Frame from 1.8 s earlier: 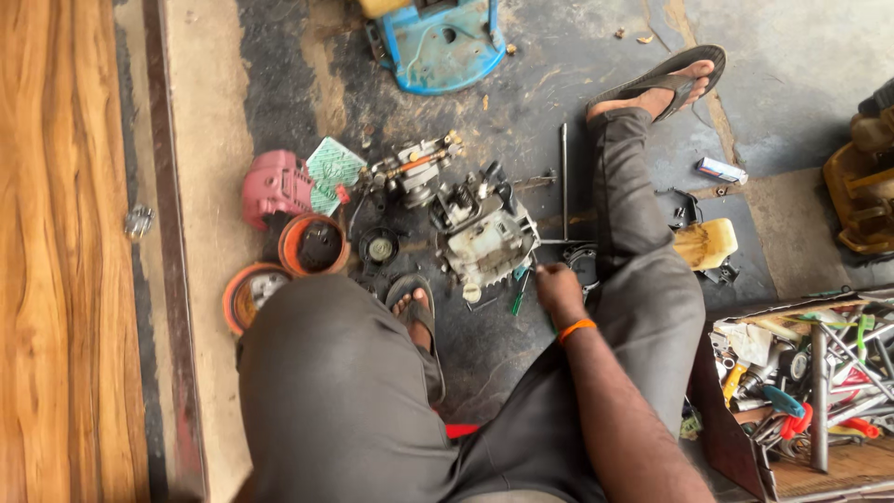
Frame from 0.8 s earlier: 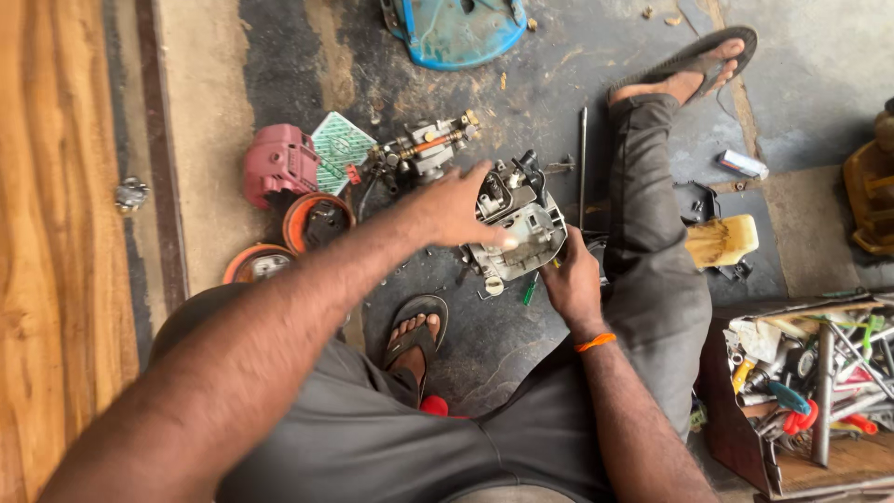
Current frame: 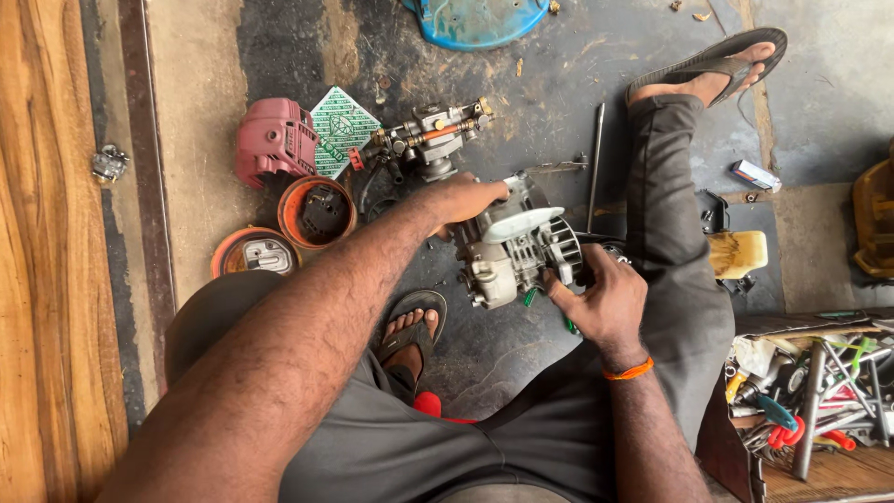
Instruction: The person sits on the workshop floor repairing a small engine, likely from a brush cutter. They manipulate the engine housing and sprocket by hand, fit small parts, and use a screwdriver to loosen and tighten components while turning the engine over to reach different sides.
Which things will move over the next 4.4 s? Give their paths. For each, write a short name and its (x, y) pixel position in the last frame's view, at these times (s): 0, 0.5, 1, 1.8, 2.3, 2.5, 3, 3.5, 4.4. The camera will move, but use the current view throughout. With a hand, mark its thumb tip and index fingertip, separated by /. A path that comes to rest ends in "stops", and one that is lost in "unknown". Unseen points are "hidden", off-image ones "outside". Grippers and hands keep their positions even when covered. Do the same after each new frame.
small grey metal engine block: (515, 245) (506, 247) (506, 247) (513, 247) (508, 254) (502, 247) (502, 247) (502, 247) (515, 263)
teal T-handle screwdriver: hidden hidden hidden hidden (631, 230) (649, 215) (524, 196) (479, 201) (515, 215)
left hand: (503, 195)/(473, 192) (535, 184)/(497, 139) (557, 166)/(532, 90) (465, 237)/(468, 228) (491, 212)/(492, 204) (525, 211)/(517, 196) (494, 147)/(484, 134) (506, 160)/(498, 147) (486, 207)/(473, 208)
right hand: (544, 272)/(575, 257) (603, 271)/(617, 254) (583, 281)/(586, 262) (537, 276)/(548, 274) (642, 232)/(644, 239) (668, 228)/(661, 214) (541, 204)/(551, 191) (510, 219)/(512, 186) (512, 264)/(558, 219)

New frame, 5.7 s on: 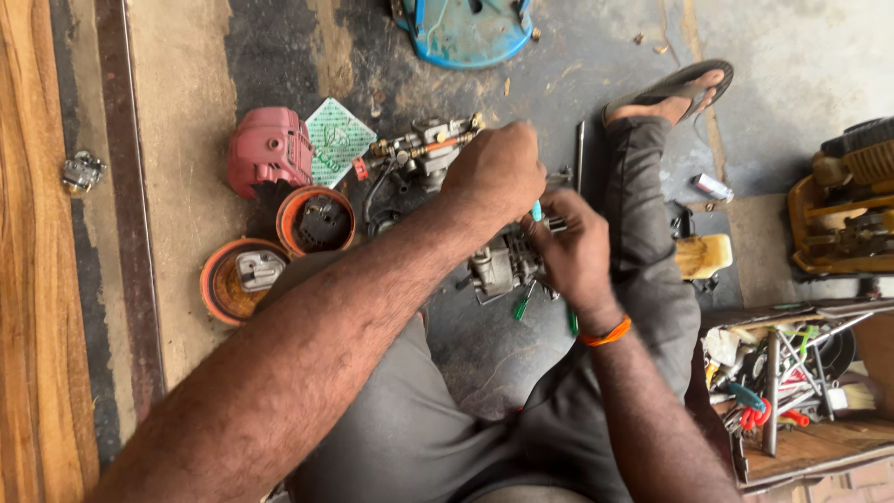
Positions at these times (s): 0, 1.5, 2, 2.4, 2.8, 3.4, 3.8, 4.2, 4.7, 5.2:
teal T-handle screwdriver: (535, 210) (519, 189) (521, 157) (522, 163) (522, 194) (527, 177) (530, 193) (521, 175) (526, 189) (515, 209)
left hand: (535, 165)/(522, 166) (513, 206)/(516, 171) (532, 165)/(489, 168) (525, 174)/(512, 156) (535, 171)/(533, 177) (522, 187)/(510, 168) (533, 169)/(525, 166) (529, 181)/(507, 178) (522, 209)/(502, 195) (511, 212)/(518, 172)
right hand: (521, 219)/(532, 201) (513, 223)/(524, 214) (519, 224)/(533, 209) (693, 289)/(709, 274) (810, 396)/(793, 376) (778, 385)/(759, 369) (805, 231)/(775, 212) (528, 235)/(530, 209) (528, 229)/(524, 208) (520, 238)/(513, 211)

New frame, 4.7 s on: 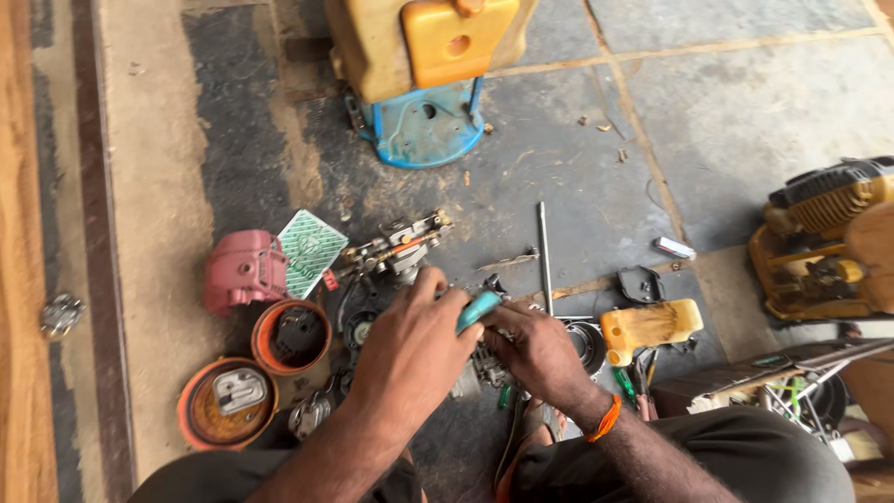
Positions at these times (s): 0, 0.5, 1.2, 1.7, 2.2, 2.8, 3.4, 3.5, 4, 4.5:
small grey metal engine block: (489, 356) (475, 355) (467, 354) (481, 360) (479, 359) (483, 353) (490, 350) (490, 352) (479, 359) (469, 350)
teal T-handle screwdriver: (478, 309) (467, 334) (469, 310) (479, 297) (471, 304) (482, 313) (471, 304) (473, 303) (474, 316) (434, 322)
left hand: (475, 330)/(457, 315) (463, 339)/(467, 296) (472, 330)/(447, 280) (485, 320)/(472, 270) (481, 322)/(453, 265) (484, 331)/(460, 278) (480, 340)/(472, 292) (483, 335)/(472, 290) (498, 337)/(477, 286) (436, 352)/(428, 286)
right hand: (489, 339)/(482, 319) (479, 355)/(470, 327) (474, 335)/(475, 320) (489, 339)/(486, 320) (486, 339)/(486, 324) (492, 337)/(484, 312) (486, 345)/(483, 316) (486, 343)/(484, 314) (485, 346)/(480, 325) (464, 348)/(461, 324)

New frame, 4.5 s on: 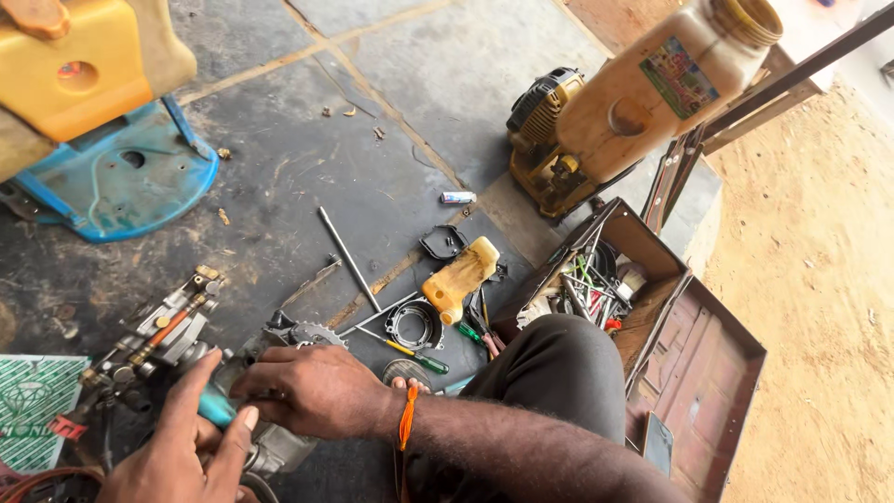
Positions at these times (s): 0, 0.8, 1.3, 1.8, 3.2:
small grey metal engine block: (284, 405) (281, 420) (299, 404) (306, 397) (304, 388)
teal T-handle screwdriver: (214, 405) (246, 374) (258, 362) (253, 370) (266, 348)
left hand: (243, 431)/(200, 364) (187, 389)/(150, 342) (198, 369)/(166, 347) (214, 366)/(172, 342) (298, 393)/(266, 369)
right hand: (253, 417)/(239, 393) (270, 400)/(272, 374) (275, 397)/(267, 363) (280, 390)/(276, 372) (264, 389)/(257, 370)

